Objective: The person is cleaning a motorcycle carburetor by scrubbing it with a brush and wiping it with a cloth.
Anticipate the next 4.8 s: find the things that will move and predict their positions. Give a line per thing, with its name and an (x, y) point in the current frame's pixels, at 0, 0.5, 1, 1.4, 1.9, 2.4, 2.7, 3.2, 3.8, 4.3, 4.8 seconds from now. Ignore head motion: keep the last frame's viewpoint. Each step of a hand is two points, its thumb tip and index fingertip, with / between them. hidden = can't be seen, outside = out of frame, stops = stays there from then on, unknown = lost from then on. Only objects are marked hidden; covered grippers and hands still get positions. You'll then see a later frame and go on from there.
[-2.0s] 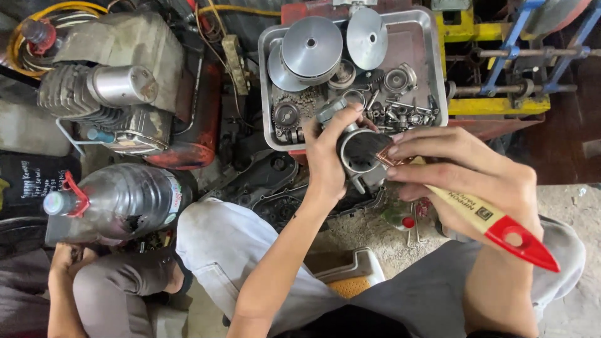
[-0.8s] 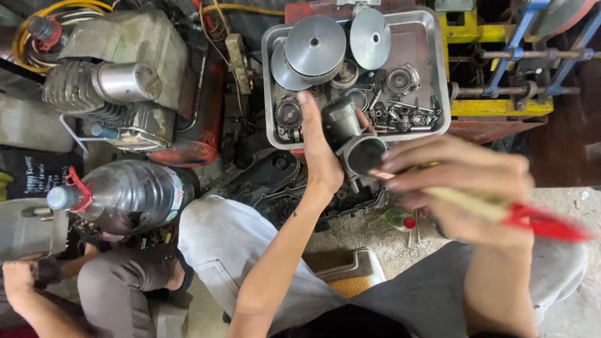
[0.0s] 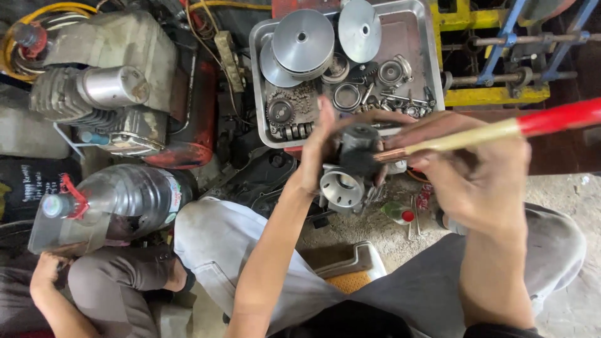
silver metal carburetor: (353, 172) (345, 178) (343, 180) (348, 180) (348, 180) (357, 179) (362, 176) (374, 165) (366, 161) (365, 169) (353, 182)
paintbrush with red-tipped wooden handle: (474, 137) (486, 130) (474, 125) (472, 119) (479, 116) (490, 109) (493, 108) (488, 120) (476, 123) (490, 114) (475, 109)
left hand: (328, 103)/(409, 124) (321, 97)/(417, 117) (325, 104)/(364, 189) (334, 100)/(406, 155) (340, 101)/(396, 157) (334, 101)/(423, 133) (333, 105)/(335, 95) (324, 123)/(387, 88) (321, 140)/(366, 85) (308, 118)/(390, 92) (318, 110)/(393, 178)
right hand: (418, 148)/(409, 137) (431, 131)/(429, 121) (416, 138)/(398, 139) (414, 129)/(398, 132) (429, 127)/(417, 113) (428, 120)/(416, 111) (432, 109)/(425, 107) (440, 128)/(434, 111) (411, 129)/(399, 136) (442, 118)/(436, 107) (418, 126)/(410, 119)

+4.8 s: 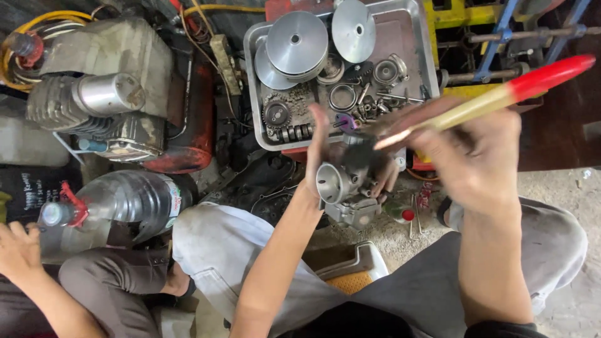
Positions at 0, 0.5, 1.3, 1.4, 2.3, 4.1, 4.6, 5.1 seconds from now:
silver metal carburetor: (348, 184) (343, 184) (342, 187) (338, 188) (266, 175) (271, 335) (320, 285) (336, 210)
paintbrush with red-tipped wooden handle: (470, 109) (448, 124) (431, 138) (443, 124) (317, 124) (343, 139) (358, 124) (525, 79)
left hand: (312, 112)/(389, 179) (325, 108)/(392, 172) (328, 111)/(370, 172) (316, 112)/(372, 171) (245, 139)/(273, 141) (255, 305)/(286, 289) (298, 236)/(334, 217) (301, 249)/(337, 129)
right hand: (412, 127)/(405, 120) (402, 146)/(386, 148) (390, 155)/(380, 150) (401, 142)/(384, 147) (325, 127)/(312, 107) (368, 140)/(342, 121) (353, 120)/(343, 111) (473, 110)/(517, 50)

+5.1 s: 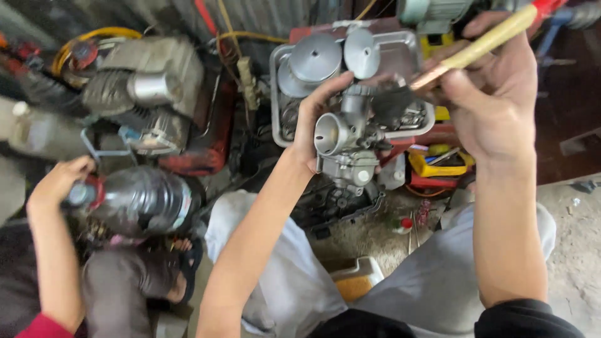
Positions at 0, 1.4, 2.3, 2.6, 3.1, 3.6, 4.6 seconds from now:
silver metal carburetor: (347, 139) (360, 162) (359, 138) (353, 135) (345, 130) stops
paintbrush with red-tipped wooden handle: (474, 51) (436, 77) (427, 92) (418, 101) (456, 80) (432, 98) (450, 87)
left hand: (320, 173)/(351, 77) (362, 146)/(365, 120) (353, 93)/(381, 95) (342, 91)/(379, 87) (324, 98)/(349, 69) (328, 108)/(325, 65) (306, 116)/(342, 80)
right hand: (443, 74)/(469, 35) (404, 96)/(418, 84) (401, 116)/(407, 102) (396, 124)/(393, 114) (432, 95)/(443, 81) (396, 113)/(411, 99) (420, 95)/(433, 82)

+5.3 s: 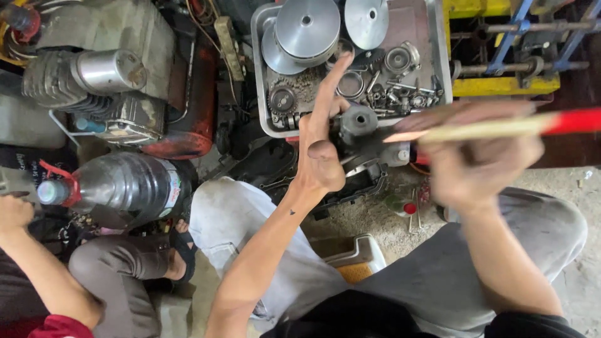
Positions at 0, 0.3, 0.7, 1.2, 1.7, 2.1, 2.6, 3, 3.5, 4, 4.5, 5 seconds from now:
silver metal carburetor: (358, 139) (354, 140) (341, 157) (334, 160) (335, 156) (334, 163) (342, 176) (336, 178) (336, 157) (338, 291) outside outside
paintbrush with red-tipped wooden handle: (484, 130) (466, 129) (445, 130) (448, 103) (460, 115) (447, 137) (479, 102) (437, 133) (503, 158) (371, 125) (374, 119) (362, 106)
left hand: (315, 157)/(345, 62) (321, 160)/(364, 94) (299, 197)/(340, 135) (288, 176)/(343, 147) (273, 141)/(344, 142) (267, 117)/(354, 127) (286, 98)/(393, 104) (285, 94)/(396, 96) (277, 101)/(369, 91) (279, 229)/(336, 262) (534, 250)/(585, 307) outside
right hand: (435, 122)/(443, 122) (418, 125)/(431, 123) (388, 143)/(403, 130) (392, 115)/(410, 99) (421, 115)/(453, 100) (395, 143)/(416, 133) (424, 108)/(458, 87) (388, 144)/(406, 128) (430, 152)/(456, 144) (361, 115)/(358, 98) (368, 151)/(399, 82) (434, 130)/(435, 101)

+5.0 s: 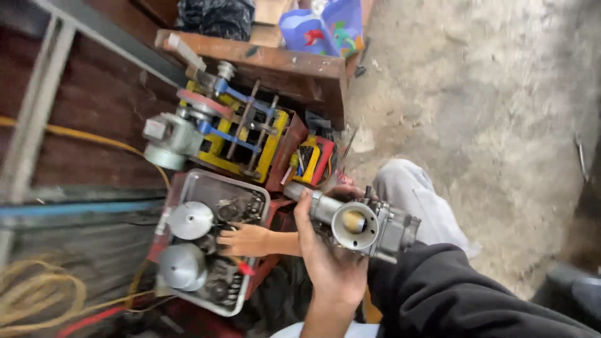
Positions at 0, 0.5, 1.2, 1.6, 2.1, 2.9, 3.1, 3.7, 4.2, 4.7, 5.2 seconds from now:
silver metal carburetor: (362, 225) outside hidden hidden hidden hidden hidden hidden hidden hidden hidden
left hand: (307, 194)/(346, 194) outside unknown
right hand: (269, 221)/(257, 202) (454, 181)/(428, 187) unknown

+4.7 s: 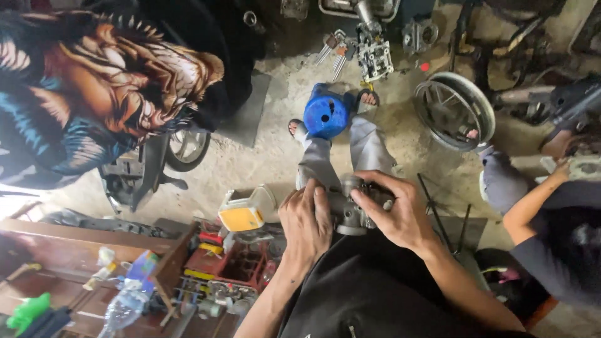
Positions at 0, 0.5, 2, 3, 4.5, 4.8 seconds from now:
silver metal carburetor: (349, 208) (324, 183) (234, 289) (183, 300) outside outside
left hand: (319, 191)/(323, 199) (307, 173)/(297, 150) (241, 277)/(251, 257) (153, 317)/(163, 305) outside outside
right hand: (354, 193)/(351, 177) (339, 171)/(336, 157) (221, 268)/(234, 268) (155, 285)/(171, 270) outside (204, 318)/(203, 311)

